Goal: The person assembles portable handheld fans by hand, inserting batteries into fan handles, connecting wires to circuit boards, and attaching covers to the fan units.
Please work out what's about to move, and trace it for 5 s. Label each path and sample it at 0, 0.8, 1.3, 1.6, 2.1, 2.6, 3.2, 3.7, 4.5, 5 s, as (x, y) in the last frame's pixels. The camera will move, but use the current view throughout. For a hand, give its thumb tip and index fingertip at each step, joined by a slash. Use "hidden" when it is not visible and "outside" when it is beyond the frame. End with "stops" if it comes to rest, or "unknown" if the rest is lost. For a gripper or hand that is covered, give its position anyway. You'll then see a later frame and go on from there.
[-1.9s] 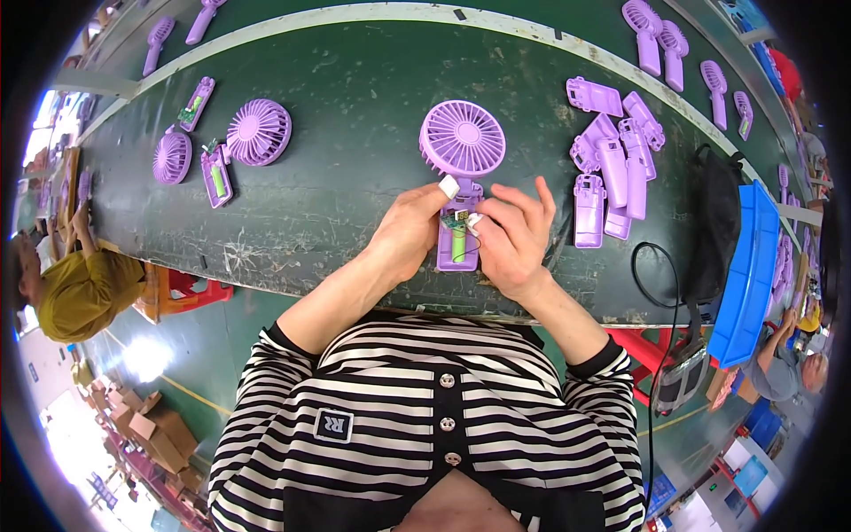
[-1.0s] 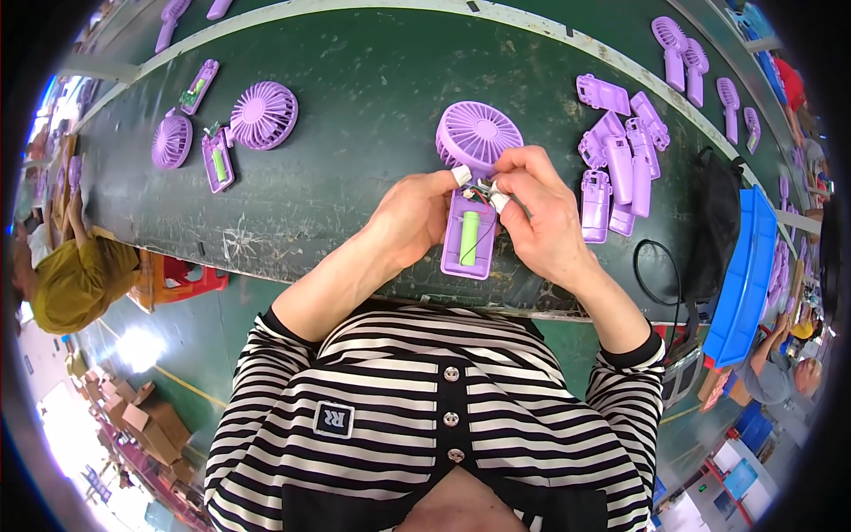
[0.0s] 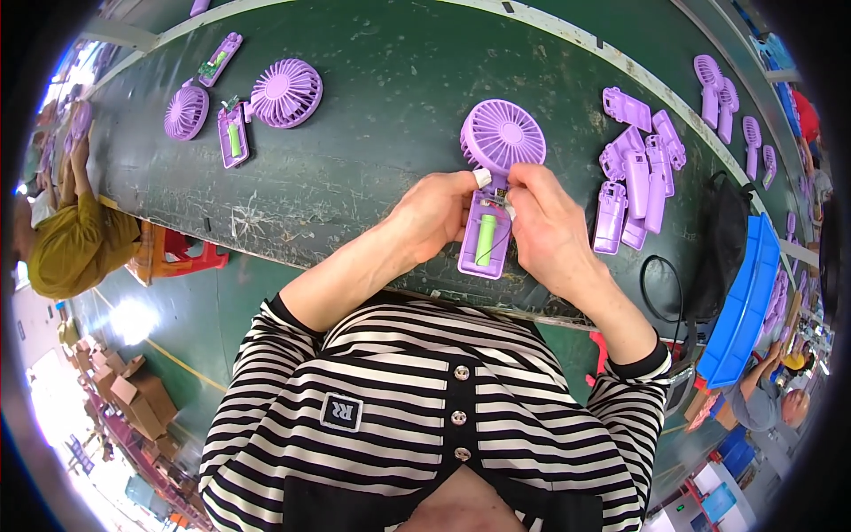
purple handheld fan: (496, 174) (494, 179) (495, 178) (498, 178) (499, 182) (497, 183) (477, 173) (478, 172) (488, 175) (479, 167)
left hand: (481, 174)/(501, 184) (492, 205)/(496, 206) (492, 202)/(498, 202) (495, 216)/(501, 206) (492, 227)/(503, 207) (494, 199)/(497, 204) (484, 192)/(491, 183) (490, 194)/(496, 185) (488, 197)/(494, 193) (481, 189)/(485, 191)
right hand: (520, 213)/(515, 197) (507, 225)/(509, 211) (510, 220)/(510, 209) (513, 221)/(518, 214) (507, 224)/(512, 212) (517, 223)/(511, 209) (497, 216)/(513, 195) (495, 207)/(513, 171) (508, 254)/(499, 228) (549, 215)/(531, 182)

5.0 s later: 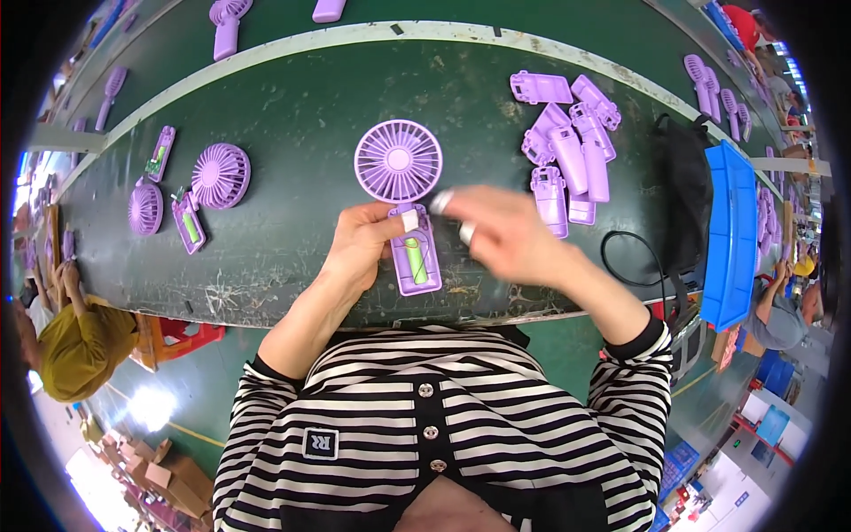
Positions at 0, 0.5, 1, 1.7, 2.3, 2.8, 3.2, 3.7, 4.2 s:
purple handheld fan: (404, 196) (398, 200) (391, 201) (395, 208) (391, 208) (398, 204) (391, 201) (388, 203) (395, 206)
purple handle cover: (541, 88) (534, 84) (437, 263) (461, 259) (420, 252) stops
left hand: (411, 216)/(418, 216) (407, 221)/(416, 221) (407, 217)/(418, 215) (418, 208)/(434, 218) (401, 193)/(437, 213) (418, 202)/(438, 216) (419, 209)/(431, 211) (413, 211)/(425, 209) (420, 217)/(431, 215)
right hand: (479, 223)/(448, 198) (554, 90)/(531, 71) (483, 251)/(460, 234) (485, 296)/(481, 251) (442, 275)/(449, 234) (440, 277)/(446, 237) (430, 273)/(453, 229) (428, 250)/(427, 256) (422, 255)/(424, 254)

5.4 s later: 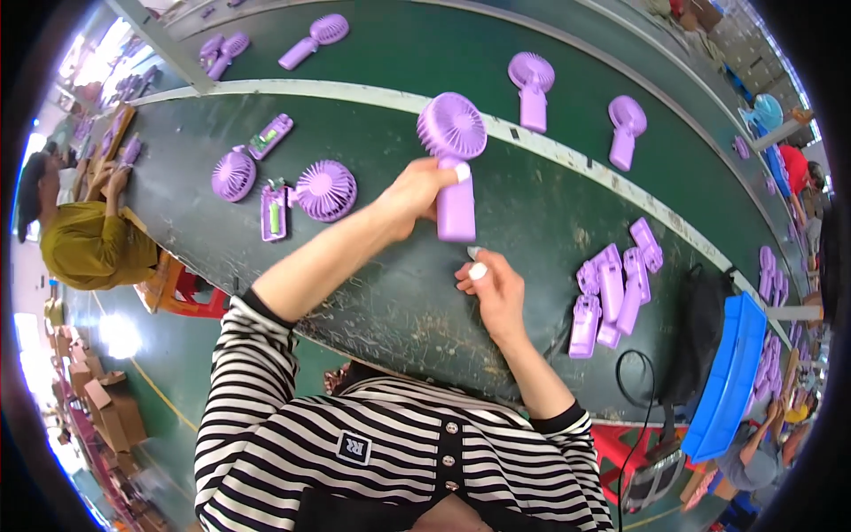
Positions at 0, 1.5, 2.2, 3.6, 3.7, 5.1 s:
purple handheld fan: (453, 160) (615, 176) stops
purple handle cover: (456, 209) (490, 98) stops
purple handheld fan: (315, 194) (362, 217) (511, 288) (507, 287) (504, 285) (482, 272)
left hand: (468, 171)/(467, 176) (382, 242)/(364, 182) (426, 259)/(439, 218) (460, 308)/(458, 296) (460, 312)/(460, 298) (470, 284)/(482, 289)
right hand: (474, 272)/(471, 259) (466, 269)/(470, 251) (531, 304)/(558, 265) (560, 247)/(548, 231) (556, 241)/(542, 229) (478, 314)/(484, 298)

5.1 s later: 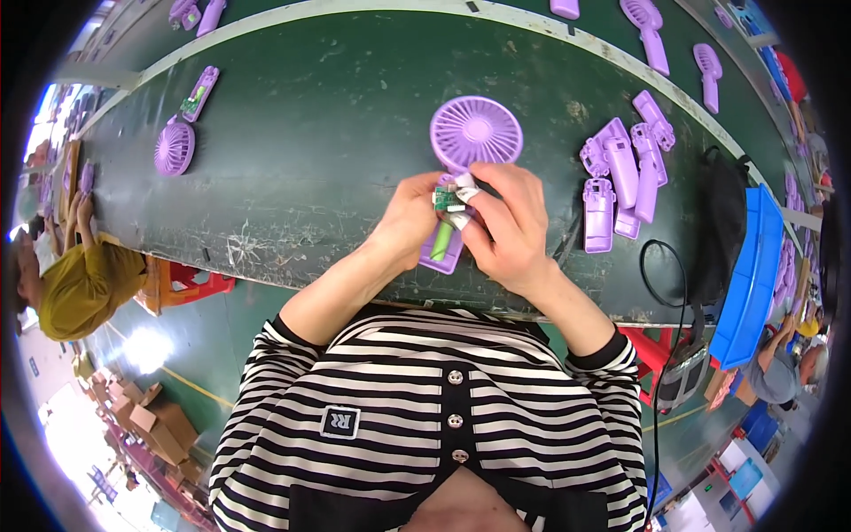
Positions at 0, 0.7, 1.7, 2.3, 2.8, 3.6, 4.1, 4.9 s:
purple handheld fan: (465, 162) (475, 175) (468, 169) (470, 175) (470, 176) (470, 177) stops
left hand: (456, 180)/(472, 184) (464, 194)/(481, 199) (458, 178)/(474, 187) (451, 172)/(477, 183) (452, 174)/(475, 183) (462, 183)/(479, 193) (474, 210)/(481, 208) (469, 198)/(478, 203)
right hand: (471, 216)/(474, 195) (472, 214)/(479, 203) (486, 219)/(490, 210) (498, 204)/(496, 192) (498, 203)/(496, 192) (502, 218)/(492, 201) (492, 231)/(488, 213) (492, 222)/(494, 216)

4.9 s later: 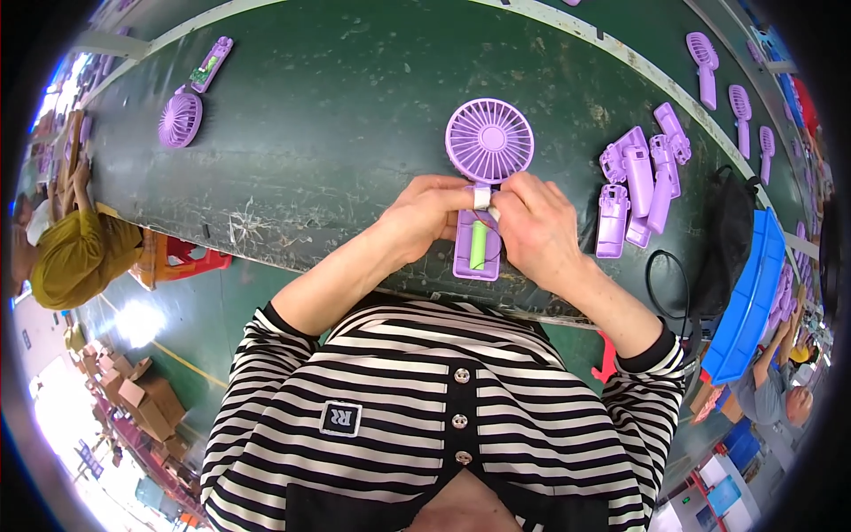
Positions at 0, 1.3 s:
purple handheld fan: (485, 177) (456, 156)
left hand: (483, 192)/(490, 197) (466, 187)/(475, 173)
right hand: (503, 218)/(507, 213) (497, 215)/(502, 172)

